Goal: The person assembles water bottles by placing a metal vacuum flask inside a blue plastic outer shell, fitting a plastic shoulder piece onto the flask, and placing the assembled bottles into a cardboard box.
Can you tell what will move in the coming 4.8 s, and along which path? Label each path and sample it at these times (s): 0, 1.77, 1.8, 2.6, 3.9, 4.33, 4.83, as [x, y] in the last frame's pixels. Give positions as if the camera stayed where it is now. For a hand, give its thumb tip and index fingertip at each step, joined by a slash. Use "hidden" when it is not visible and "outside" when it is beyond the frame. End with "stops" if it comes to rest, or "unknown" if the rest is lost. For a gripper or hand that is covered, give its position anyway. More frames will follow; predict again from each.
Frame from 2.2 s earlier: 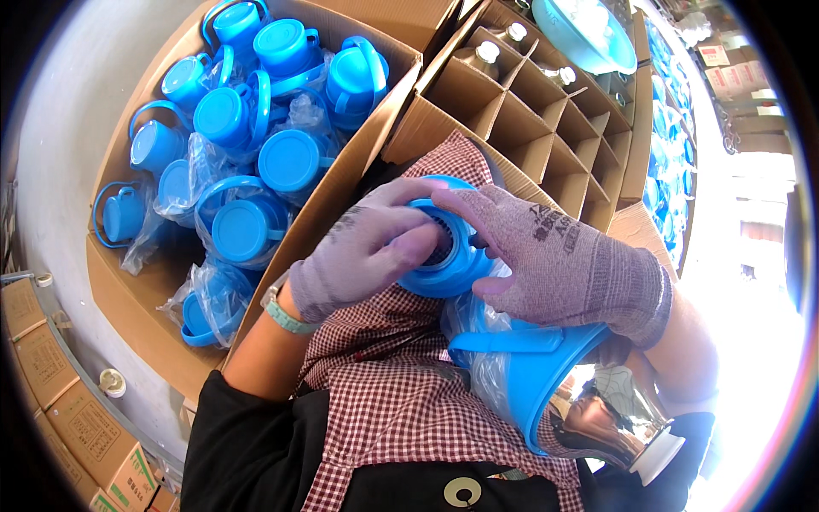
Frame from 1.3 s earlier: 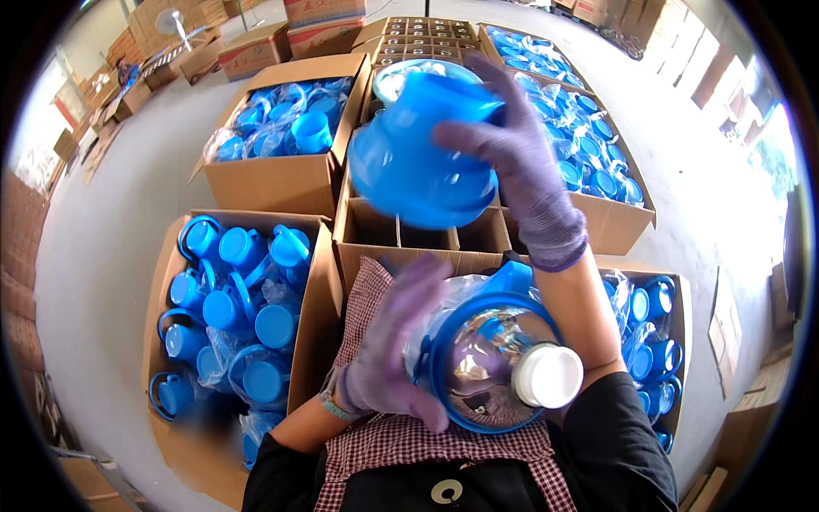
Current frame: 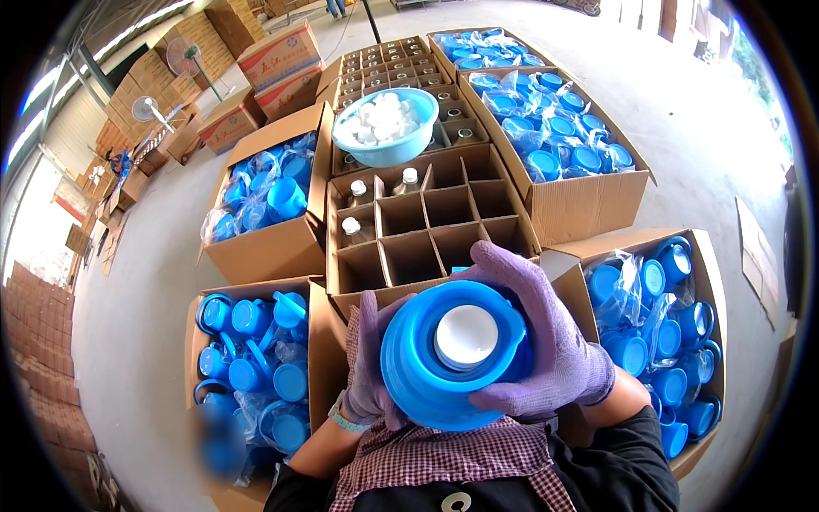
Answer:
blue plastic shoulder piece: [450, 356] [449, 352] [449, 352] [462, 317] [484, 319] [465, 377] [406, 459]
blue bottle shell in plastic wrap: [429, 416] [448, 407] [449, 408] [448, 383] [455, 383] [410, 401] [414, 362]
silver vacuum flask with white stopper: [465, 338] [474, 307] [476, 307] [489, 260] [528, 276] [510, 360] [464, 440]
left hand: [393, 433]/[370, 292] [425, 407]/[405, 295] [429, 403]/[406, 295] [456, 391]/[411, 281] [468, 385]/[424, 287] [434, 308]/[450, 266] [450, 337]/[464, 312]
right hand: [473, 405]/[478, 251] [435, 360]/[461, 265] [432, 357]/[468, 260] [469, 320]/[459, 224] [488, 288]/[471, 215] [522, 406]/[434, 351] [456, 503]/[354, 420]

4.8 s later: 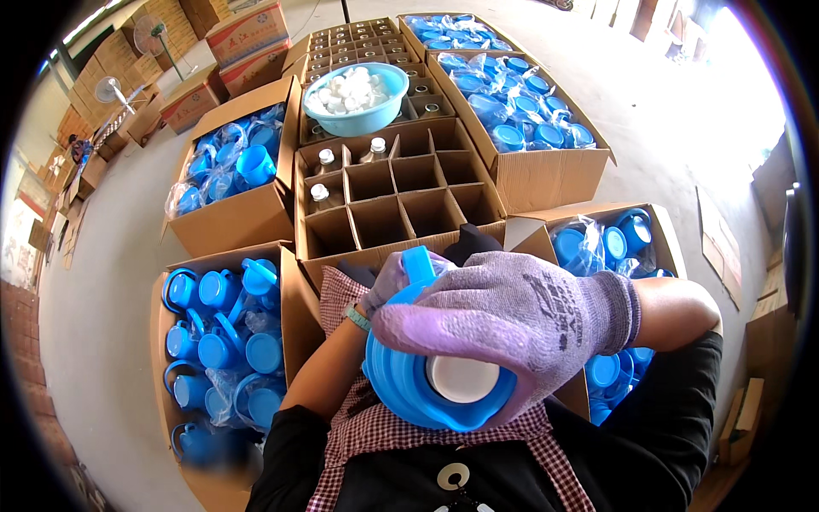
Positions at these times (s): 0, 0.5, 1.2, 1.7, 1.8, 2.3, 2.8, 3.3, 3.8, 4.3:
blue plastic shoulder piece: [429, 371] [446, 267] [451, 227] [445, 246] [427, 303] [432, 273] [402, 312] [415, 306] [438, 281] [337, 217]
blue bottle shell in plastic wrap: [399, 307] [427, 345] [443, 322] [428, 338] [417, 367] [418, 345] [361, 350] [392, 363] [421, 354] [408, 295]
silver vacuum flask with white stopper: [462, 376] hidden hidden hidden hidden hidden [442, 291] [440, 281] [453, 238] [296, 172]
left hand: [430, 287]/[440, 266] [398, 336]/[398, 266] [438, 313]/[409, 256] [411, 325]/[400, 263] [372, 335]/[384, 272] [379, 315]/[375, 262] [354, 357]/[374, 272] [379, 342]/[378, 273] [400, 339]/[384, 267] [315, 298]/[311, 262]
right hand: [475, 430]/[384, 315] [446, 297]/[400, 215] [423, 204]/[422, 178] [414, 228]/[410, 206] [404, 279]/[388, 258] [407, 254]/[388, 235] [451, 373]/[348, 181] [430, 325]/[366, 241] [432, 285]/[401, 230] [515, 203]/[514, 142]

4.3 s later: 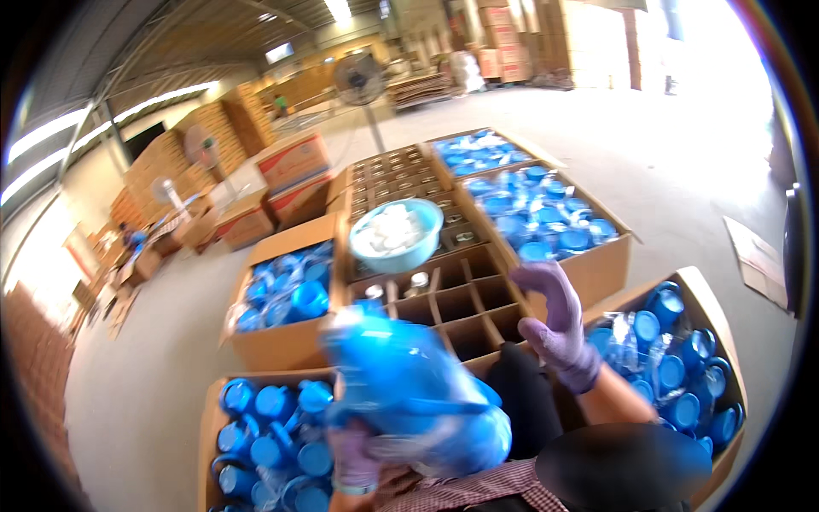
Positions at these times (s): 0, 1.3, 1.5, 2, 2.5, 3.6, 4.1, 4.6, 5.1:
blue plastic shoulder piece: [377, 356] [279, 355] [313, 336] [221, 379] [230, 497] outside stops
blue bottle shell in plastic wrap: [442, 416] [407, 373] [433, 364] [296, 450] outside outside outside stops
silver vacuum flask with white stopper: [340, 320] hidden hidden [173, 359] [240, 478] outside outside stops
left hand: [361, 421]/[358, 392] [308, 422]/[330, 394] [323, 423]/[335, 392] [246, 479]/[243, 437] outside/[191, 508] outside outside outside/[268, 480] [280, 509]/[246, 488]
right hand: [509, 339]/[506, 286] [486, 364]/[478, 348] [498, 362]/[489, 347] [423, 392]/[407, 375] [282, 502]/[245, 467] outside outside [332, 507]/[317, 500] [341, 493]/[333, 491]

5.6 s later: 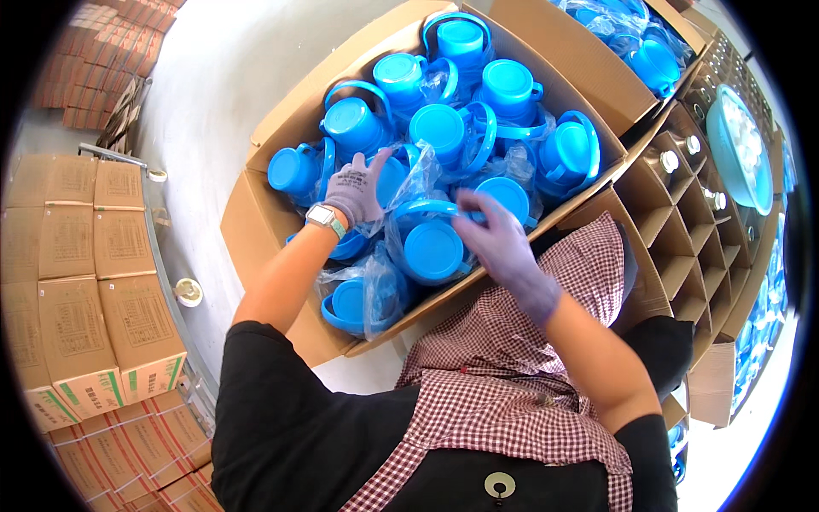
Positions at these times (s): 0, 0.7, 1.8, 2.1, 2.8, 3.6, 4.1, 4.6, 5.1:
blue plastic cup lid: [388, 179] hidden hidden [755, 407] [751, 346] [743, 393] [758, 350] [312, 212] [327, 225]
blue bottle shell in plastic wrap: [409, 198] [650, 488] [652, 451] [663, 464] [641, 416] [627, 407] [635, 391] [639, 383] [631, 390]
blue plastic shoulder piece: hidden hidden [701, 418] [707, 429] [708, 378] [675, 373] [700, 354] [720, 349] [700, 335]

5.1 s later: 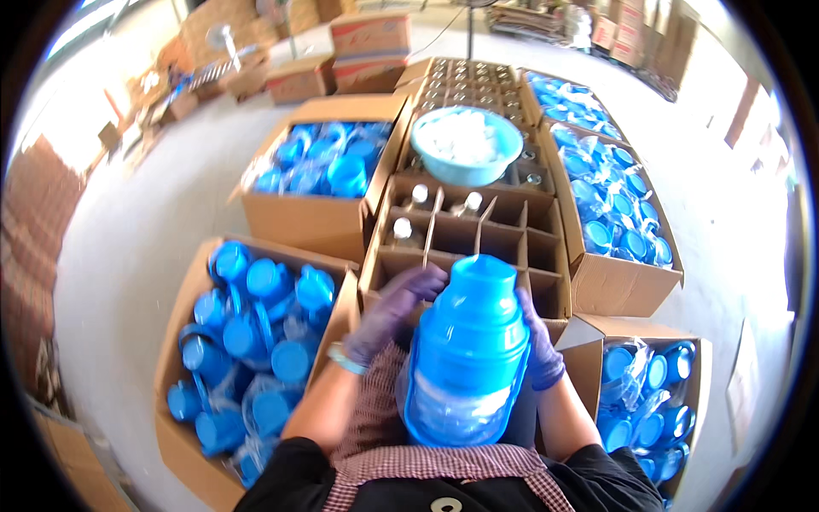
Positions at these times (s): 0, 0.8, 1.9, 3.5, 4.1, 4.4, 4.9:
blue bottle shell in plastic wrap: [461, 399] [462, 361] [461, 339] stops
blue plastic shoulder piece: [476, 314] [469, 281] [412, 217] [501, 193] [499, 210] [502, 213] [503, 215]
silver vacuum flask with white stopper: [468, 205] [468, 205] hidden [482, 240] [500, 209] stops
left hand: [405, 294]/[425, 275] [397, 301]/[425, 293] [378, 222]/[403, 202] [500, 202]/[488, 160] [489, 228]/[483, 175] [498, 238]/[486, 179] [487, 245]/[482, 178]
right hand: [526, 294]/[494, 296] [511, 307]/[507, 287] [475, 188]/[463, 181] [495, 229]/[514, 190] [522, 242]/[530, 196] [529, 237]/[534, 195] [534, 236]/[535, 195]

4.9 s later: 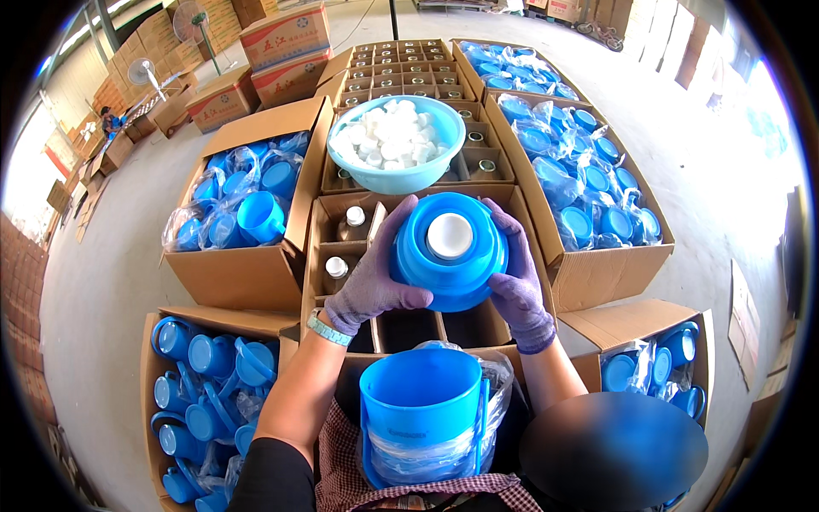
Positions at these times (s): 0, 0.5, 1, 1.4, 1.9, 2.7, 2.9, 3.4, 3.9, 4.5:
blue bottle shell in plastic wrap: [422, 416] [422, 416] [422, 416] [422, 416] [422, 416] [423, 448] [427, 449] [426, 449] [467, 478] outside
blue plastic shoulder piece: [449, 252] [450, 248] [434, 146] [397, 83] [411, 258] [414, 354] [419, 356] [438, 384] [503, 382] outside
silver vacuum flask with white stopper: [449, 237] [456, 232] [438, 247] [408, 231] [418, 343] [408, 306] [410, 309] [428, 312] hidden hidden
left hand: [433, 307]/[413, 197] [439, 303]/[412, 198] [398, 193]/[378, 128] [335, 136]/[345, 127] [371, 336]/[361, 280] [319, 383]/[367, 367] [345, 446]/[377, 397] [387, 379]/[411, 365] [458, 471]/[435, 412] [389, 510]/[413, 443]
right hand: [498, 281]/[492, 208] [502, 271]/[492, 207] [450, 238]/[493, 123] [441, 134]/[421, 126] [439, 341]/[453, 268] [470, 413]/[456, 385] [483, 355]/[469, 351] [431, 357]/[403, 307] [474, 349]/[491, 305] [441, 510]/[402, 492]

